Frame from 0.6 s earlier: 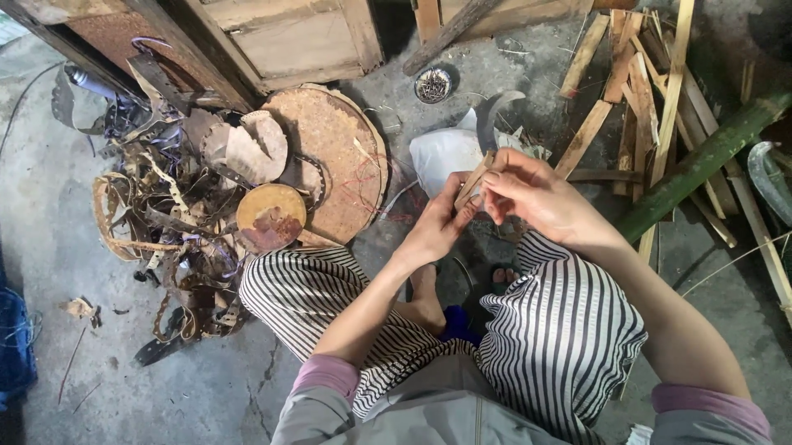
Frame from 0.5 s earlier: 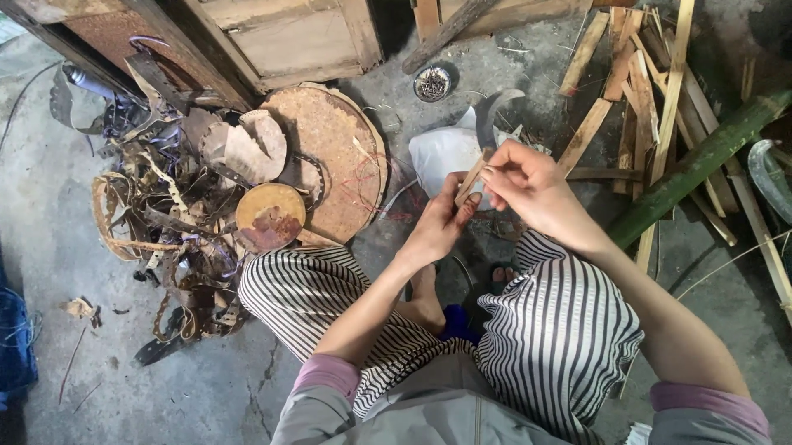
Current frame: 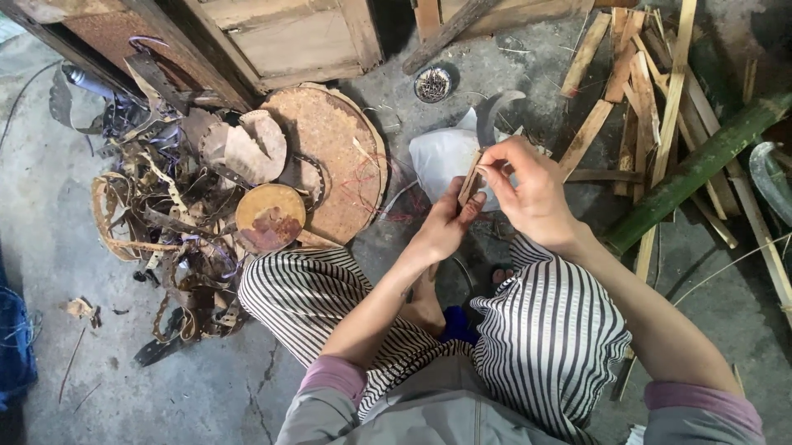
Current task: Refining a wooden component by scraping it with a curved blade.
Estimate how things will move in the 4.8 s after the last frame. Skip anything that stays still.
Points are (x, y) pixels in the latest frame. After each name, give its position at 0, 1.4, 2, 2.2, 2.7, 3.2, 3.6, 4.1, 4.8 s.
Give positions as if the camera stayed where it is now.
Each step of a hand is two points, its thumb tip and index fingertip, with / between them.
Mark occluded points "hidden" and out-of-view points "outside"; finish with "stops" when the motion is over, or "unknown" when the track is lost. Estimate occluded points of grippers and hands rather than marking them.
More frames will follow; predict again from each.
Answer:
short flat brown wooden slat: (470, 180) (471, 166) (467, 162) (483, 172) (460, 171) (456, 159) (461, 170) (455, 179) (472, 154)
left hand: (482, 190)/(482, 187) (466, 182)/(475, 165) (461, 178)/(473, 162) (458, 181)/(466, 168) (426, 157)/(436, 155) (427, 153)/(423, 141) (435, 144)/(439, 139) (441, 146)/(448, 153) (464, 160)/(449, 117)
right hand: (480, 169)/(481, 166) (485, 183)/(479, 173) (482, 182)/(487, 150) (479, 190)/(485, 148) (473, 207)/(467, 196) (471, 212)/(480, 162) (494, 177)/(485, 180) (481, 202)/(481, 215) (469, 197)/(474, 220)

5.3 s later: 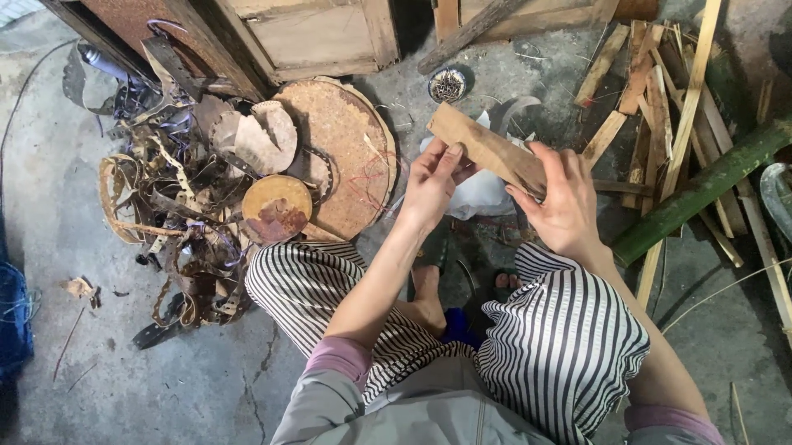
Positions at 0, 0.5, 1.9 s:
short flat brown wooden slat: (488, 151) (483, 150) (475, 138)
left hand: (457, 149)/(464, 131) (427, 132)/(441, 126) (497, 181)/(494, 186)
right hand: (509, 190)/(532, 148) (509, 204)/(529, 155) (523, 192)/(519, 166)

